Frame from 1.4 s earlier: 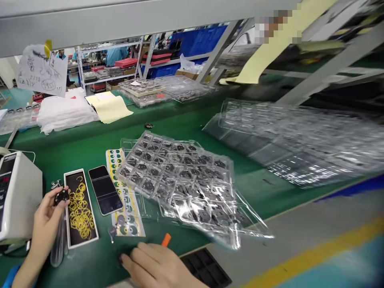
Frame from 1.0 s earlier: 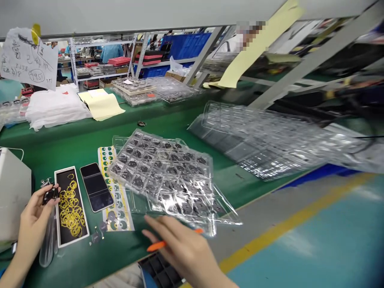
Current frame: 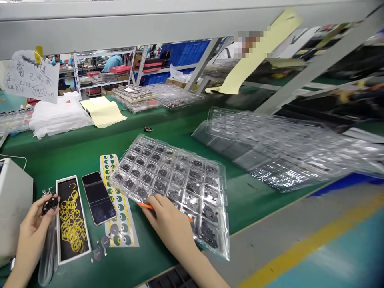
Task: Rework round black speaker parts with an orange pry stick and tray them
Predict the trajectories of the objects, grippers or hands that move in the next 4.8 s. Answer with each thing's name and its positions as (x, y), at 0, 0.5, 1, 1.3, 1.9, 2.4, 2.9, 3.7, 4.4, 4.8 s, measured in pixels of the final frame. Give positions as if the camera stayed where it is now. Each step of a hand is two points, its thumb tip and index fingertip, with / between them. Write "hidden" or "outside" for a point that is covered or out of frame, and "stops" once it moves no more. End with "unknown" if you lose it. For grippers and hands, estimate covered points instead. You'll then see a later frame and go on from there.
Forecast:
orange pry stick: (163, 212) (171, 218) (164, 207) (166, 213) (164, 212) (188, 195) (164, 192) (90, 222) (108, 199) (104, 205)
round black speaker part: (50, 205) (51, 205) (51, 205) (52, 206) (52, 206) (53, 205) (63, 211) (70, 218) (76, 221) (73, 219)
clear plastic tray of black discs: (174, 186) (175, 187) (173, 186) (173, 187) (169, 183) (166, 182) stops
thin black disc with silver tab: hidden hidden hidden hidden hidden (182, 209) hidden hidden (90, 214) (87, 214)
left hand: (53, 205)/(51, 196) (54, 205)/(52, 197) (54, 207)/(53, 198) (55, 206)/(54, 198) (56, 205)/(54, 197) (56, 206)/(54, 196) (64, 210)/(68, 200) (70, 225)/(70, 233) (77, 231)/(82, 201) (79, 227)/(80, 204)
right hand: (144, 202)/(149, 210) (152, 209)/(160, 218) (147, 199)/(152, 208) (147, 204)/(153, 213) (144, 204)/(152, 211) (186, 191)/(176, 192) (152, 192)/(152, 196) (81, 222)/(72, 217) (85, 209)/(91, 218) (84, 210)/(86, 218)

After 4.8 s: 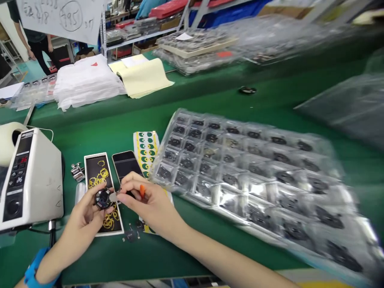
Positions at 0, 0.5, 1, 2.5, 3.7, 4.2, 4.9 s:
orange pry stick: (142, 190) (145, 189) (143, 192) (140, 197) (134, 201) (130, 195) (128, 200)
round black speaker part: (104, 198) (107, 192) (105, 193) (114, 203) stops
thin black disc with silver tab: (120, 197) (123, 194) (120, 196) (128, 202) (125, 200) (125, 201) (121, 204)
left hand: (111, 210)/(110, 184) (111, 199)/(110, 175) (111, 203)/(109, 179) (116, 215)/(118, 187) (118, 202)/(115, 194) (114, 203)/(116, 199) (118, 199)/(111, 201)
right hand: (117, 192)/(119, 200) (121, 190)/(122, 198) (119, 192)/(120, 201) (120, 197)/(122, 207) (116, 199)/(119, 198) (116, 197)/(123, 207) (115, 199)/(119, 210)

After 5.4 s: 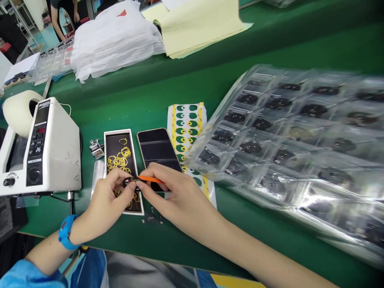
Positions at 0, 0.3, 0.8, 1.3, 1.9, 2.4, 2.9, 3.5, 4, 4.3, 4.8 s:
orange pry stick: (152, 180) (184, 240) (172, 199) (169, 201) (170, 199) (167, 198) (169, 201) (171, 204) (167, 201) (177, 198) (192, 230)
round black speaker part: (131, 184) (132, 189) (130, 188) (131, 190) (131, 190) (130, 188) (132, 192) (132, 195) (130, 188) (123, 189) (132, 190)
thin black disc with silver tab: (141, 187) (138, 188) (131, 182) (132, 183) (133, 183) (131, 182) (133, 186) (133, 191) (131, 184) (126, 185) (134, 186)
left hand: (135, 182)/(134, 186) (136, 189)/(127, 189) (138, 190)/(137, 176) (130, 191)/(137, 177) (130, 190)/(138, 177) (137, 189)/(138, 175) (133, 192)/(141, 179) (133, 195)/(141, 180) (139, 185)/(128, 185) stops
right hand: (142, 179)/(143, 189) (152, 224)/(138, 218) (140, 184)/(137, 184) (142, 191)/(137, 187) (142, 193)/(137, 187) (140, 188)/(137, 186) (144, 192)/(136, 189) (142, 193)/(138, 191) (142, 183)/(143, 180) (146, 180)/(142, 187) (152, 199)/(149, 202)

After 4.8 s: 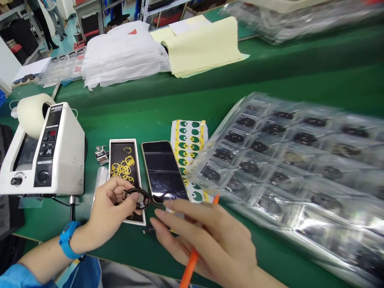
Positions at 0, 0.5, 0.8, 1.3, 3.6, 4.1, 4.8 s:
orange pry stick: (199, 244) (205, 244) (166, 219) (165, 225) (184, 193) (168, 192) (168, 194)
round black speaker part: (137, 198) (132, 199) (129, 201) (130, 203) (150, 174) (137, 187) (144, 192)
thin black disc with silver tab: (139, 194) (136, 195) (133, 196) (131, 199) (146, 188) (140, 197) (141, 198)
left hand: (142, 195)/(132, 193) (140, 197)/(134, 192) (137, 198)/(136, 198) (140, 203)/(137, 202) (48, 205)/(51, 223) (136, 195)/(126, 209) (135, 197)/(126, 211)
right hand: (158, 210)/(155, 212) (161, 211)/(155, 214) (148, 197)/(142, 203) (146, 202)/(152, 221) (151, 203)/(151, 196) (152, 198)/(159, 207) (150, 196)/(155, 210)

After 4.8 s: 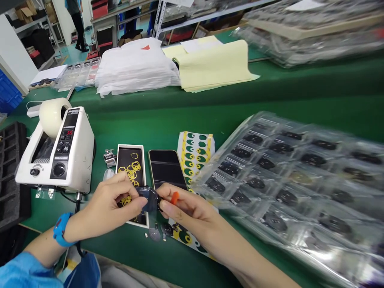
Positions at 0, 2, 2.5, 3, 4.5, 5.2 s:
orange pry stick: (175, 198) (170, 154) (190, 180) (204, 194) (155, 225) (163, 225)
round black speaker part: (148, 199) (144, 117) stops
round black speaker part: hidden hidden hidden hidden (125, 177) (135, 186)
left hand: (143, 198)/(133, 210) outside outside unknown
right hand: (158, 197)/(161, 213) (144, 155)/(146, 158) (166, 176)/(156, 179) (198, 177)/(179, 195) (165, 231)/(138, 219) (159, 217)/(136, 204)

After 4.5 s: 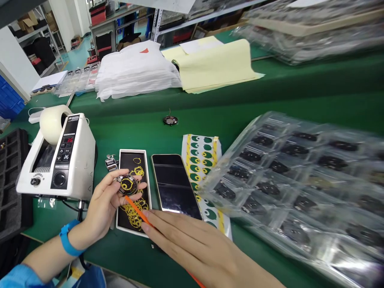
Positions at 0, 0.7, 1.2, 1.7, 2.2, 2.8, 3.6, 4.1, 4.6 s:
orange pry stick: (161, 238) (170, 238) (214, 233) (176, 237) (171, 216) (179, 232) (209, 201) outside (362, 254)
round black speaker part: (128, 186) (138, 195) (135, 204) (138, 209) (144, 210) (142, 211) (122, 180) (121, 181) (135, 193)
thin black disc with silver tab: hidden hidden hidden hidden hidden hidden hidden (370, 275) (310, 243)
left hand: (124, 180)/(130, 172) (138, 193)/(141, 180) (149, 208)/(145, 198) (147, 209)/(151, 201) (145, 217)/(154, 191) (144, 213)/(151, 189) (124, 187)/(124, 170) (124, 188)/(122, 170) (149, 212)/(153, 196)
right hand: (172, 245)/(142, 231) (165, 228)/(140, 214) (203, 228)/(182, 206) (159, 215)/(148, 211) (157, 203)/(152, 209) (160, 213)/(163, 228) (209, 188)/(197, 189) outside (216, 226)/(228, 234)

